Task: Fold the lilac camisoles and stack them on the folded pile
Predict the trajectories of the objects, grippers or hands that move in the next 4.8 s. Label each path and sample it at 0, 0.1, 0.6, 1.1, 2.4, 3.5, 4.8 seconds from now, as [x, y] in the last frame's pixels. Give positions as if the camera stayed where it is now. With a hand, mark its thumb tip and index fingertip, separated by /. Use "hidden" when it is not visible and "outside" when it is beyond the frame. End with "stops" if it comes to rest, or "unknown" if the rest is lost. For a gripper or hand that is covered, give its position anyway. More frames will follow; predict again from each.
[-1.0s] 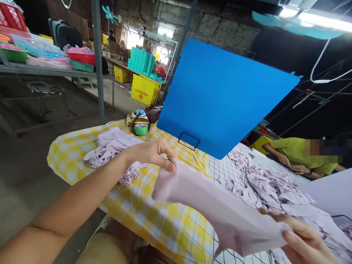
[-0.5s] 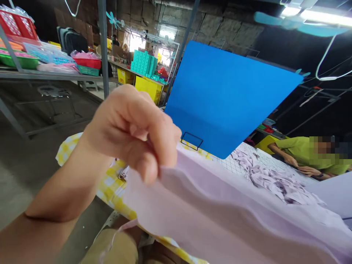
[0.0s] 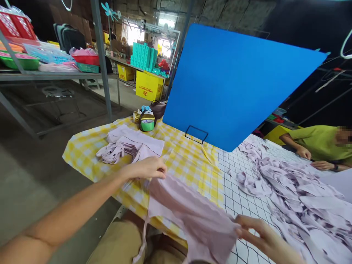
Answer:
lilac camisole: [193, 216] [188, 209] [188, 195] [189, 195] [186, 192] [185, 193] [188, 190]
left hand: [165, 177]/[163, 180] [166, 177]/[165, 179] [170, 171]/[175, 160] [165, 187]/[169, 174] [204, 227]/[210, 209] [214, 245]/[218, 218] [198, 207]/[197, 208]

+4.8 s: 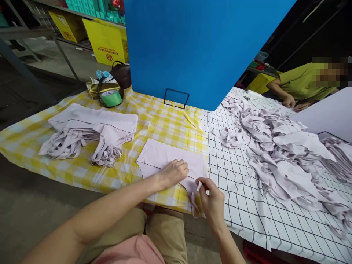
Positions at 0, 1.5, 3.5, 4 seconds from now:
lilac camisole: [172, 161] [172, 161] [176, 166] [164, 164]
left hand: [184, 173]/[183, 175] [185, 173]/[187, 174] [154, 184]/[160, 164] [179, 186]/[178, 190]
right hand: [203, 185]/[197, 183] [192, 173]/[189, 172] unknown

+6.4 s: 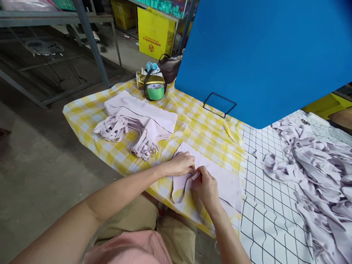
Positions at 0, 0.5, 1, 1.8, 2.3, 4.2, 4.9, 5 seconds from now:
lilac camisole: [209, 176] [208, 176] [210, 180] [206, 177] [252, 154] [213, 185] [240, 157] [236, 145]
left hand: [195, 172]/[191, 173] [192, 175]/[192, 175] [180, 175]/[191, 176] [184, 151]/[181, 148] [201, 130]/[200, 130] [174, 143]/[168, 148] [180, 95]/[171, 108] [171, 84]/[164, 97]
right hand: [200, 178]/[195, 175] [199, 178]/[195, 173] [176, 225]/[179, 207] [236, 178]/[243, 188] [310, 200]/[302, 195] [281, 205]/[272, 207] outside outside

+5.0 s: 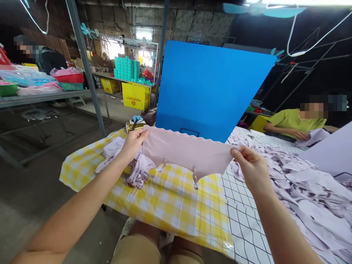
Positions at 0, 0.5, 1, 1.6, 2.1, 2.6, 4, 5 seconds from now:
lilac camisole: [187, 153] [164, 141] [157, 139] [190, 191] [185, 188] [186, 190] [190, 191] [189, 191]
left hand: [151, 131]/[149, 137] [128, 125]/[129, 129] [116, 122]/[118, 126] [168, 170]/[171, 168] [208, 209]/[212, 198] [209, 214]/[211, 200] [180, 205]/[188, 193] [166, 175]/[164, 175]
right hand: [233, 149]/[235, 157] [207, 136]/[208, 142] [203, 140]/[206, 148] [219, 185]/[220, 188] [206, 252]/[207, 258] [220, 262]/outside [167, 233]/[163, 234] [213, 188]/[218, 193]

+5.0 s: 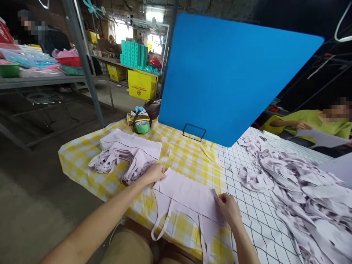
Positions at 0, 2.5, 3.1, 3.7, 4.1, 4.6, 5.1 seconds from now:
lilac camisole: [188, 197] [130, 146] stops
lilac camisole: [255, 179] [249, 180] [203, 199] [210, 215] [195, 199] [195, 197] [196, 189]
left hand: [165, 175]/[163, 175] [196, 169]/[204, 155] [205, 174]/[203, 178] [193, 207]/[181, 210] [179, 189]/[176, 189] [196, 166]/[196, 173] [182, 171]/[184, 175]
right hand: [215, 195]/[221, 201] [262, 160]/[265, 171] [224, 186]/[220, 180] [251, 176]/[238, 171] [238, 204]/[225, 192] [196, 205]/[197, 207] [213, 192]/[212, 192]

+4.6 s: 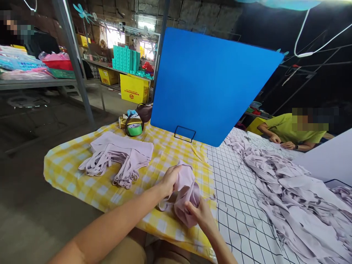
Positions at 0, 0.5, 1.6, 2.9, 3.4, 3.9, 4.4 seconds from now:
lilac camisole: [184, 192] [186, 185] [182, 207] [180, 209] [186, 210] [231, 259] [191, 242]
left hand: [184, 163]/[185, 169] [172, 169]/[174, 172] [160, 181]/[163, 178] [169, 183]/[174, 182] [173, 175]/[171, 175] unknown
right hand: [185, 199]/[186, 202] [202, 187]/[201, 188] [214, 214]/[211, 210] [202, 203]/[205, 211] [212, 216]/[211, 213] unknown

